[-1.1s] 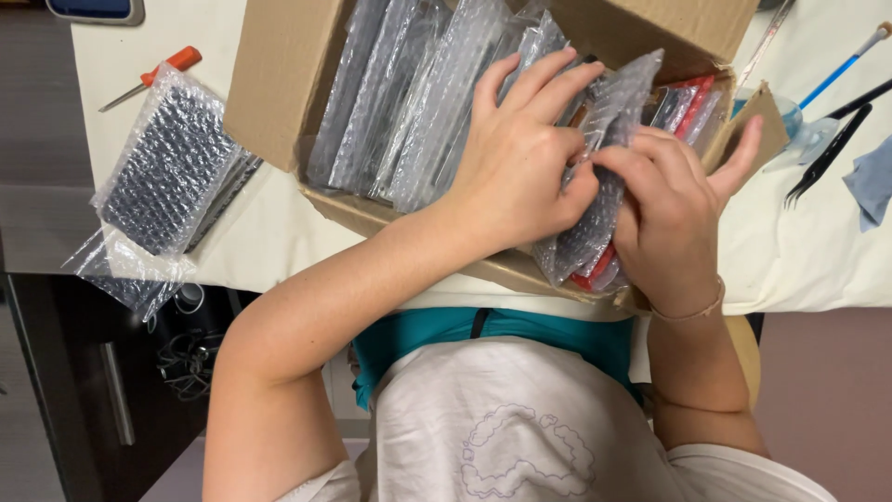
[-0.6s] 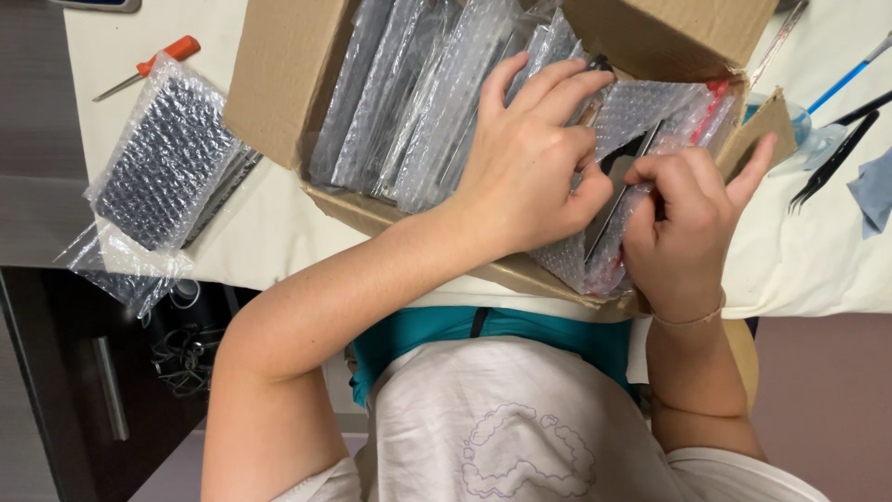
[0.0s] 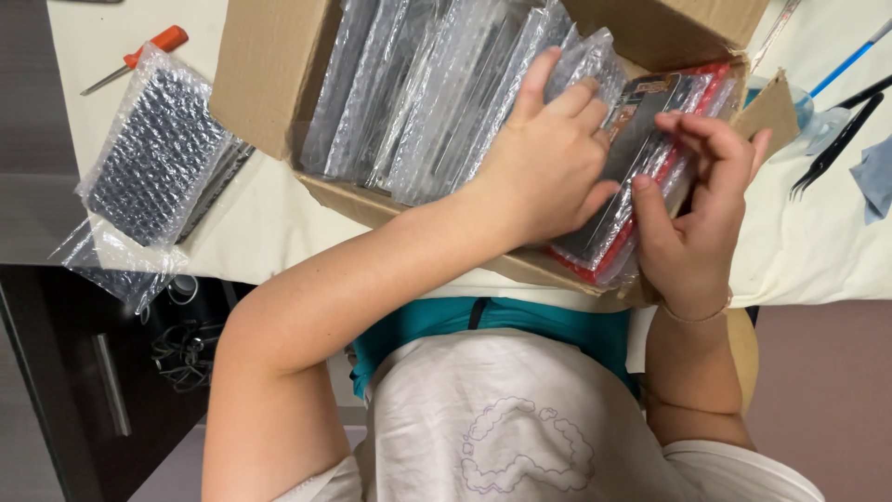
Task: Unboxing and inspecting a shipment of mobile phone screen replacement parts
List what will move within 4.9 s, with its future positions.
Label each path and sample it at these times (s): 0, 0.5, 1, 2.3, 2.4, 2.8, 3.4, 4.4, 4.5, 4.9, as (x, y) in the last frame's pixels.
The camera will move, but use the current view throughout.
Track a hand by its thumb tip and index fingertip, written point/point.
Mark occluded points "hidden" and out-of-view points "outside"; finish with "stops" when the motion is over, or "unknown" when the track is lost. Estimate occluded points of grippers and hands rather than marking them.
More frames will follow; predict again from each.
cardboard box of phone screens: (513, 119) (513, 119) (513, 119) (513, 119) (513, 119) (513, 119) (517, 105) (537, 93) stops
phone screen with orange flex cable: (627, 156) (630, 155) (608, 113) (152, 101) (114, 121) (171, 145) (184, 149) stops
clear bubble wrap sleeve: (585, 77) (587, 71) (584, 65) (566, 134) (566, 134) (566, 134) (566, 134) hidden hidden hidden
left hand: (620, 194)/(596, 136) (618, 201)/(587, 148) (593, 161)/(584, 141) (100, 166)/(88, 166) (59, 215)/(76, 197) (239, 207)/(199, 176) (311, 212)/(271, 129) (363, 151)/(280, 98) (413, 180)/(290, 140) (498, 253)/(401, 191)
right hand: (640, 177)/(680, 127) (647, 176)/(675, 128) (658, 173)/(675, 121) (649, 179)/(656, 120) (648, 183)/(657, 123) (640, 212)/(668, 152) (600, 299)/(615, 286) (659, 150)/(752, 56) (707, 86)/(809, 6) (734, 2)/outside

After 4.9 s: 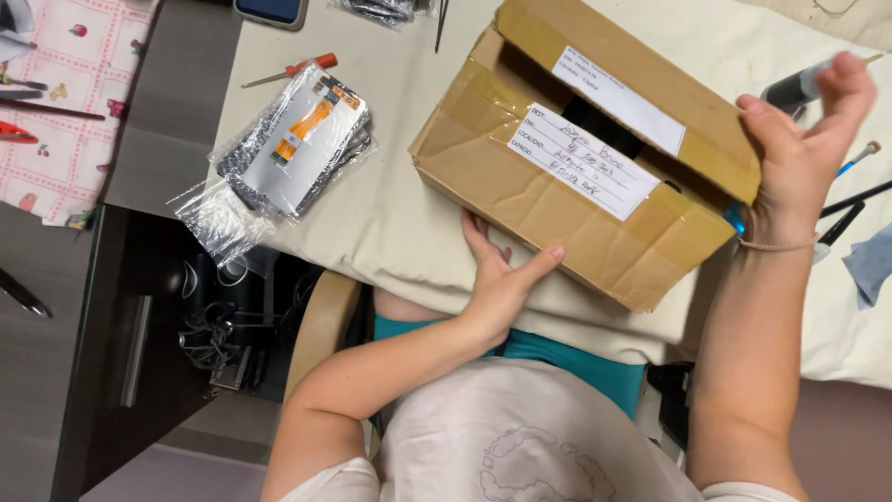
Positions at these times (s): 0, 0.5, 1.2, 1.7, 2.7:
cardboard box of phone screens: (585, 151) (566, 176) (520, 199) (508, 187) outside
left hand: (556, 248)/(471, 199) (568, 303)/(584, 283) (430, 316)/(399, 291) (448, 302)/(457, 285) outside
right hand: (746, 103)/(838, 58) (676, 196)/(695, 160) (588, 328)/(564, 291) (515, 401)/(527, 338) (553, 358)/(538, 315)

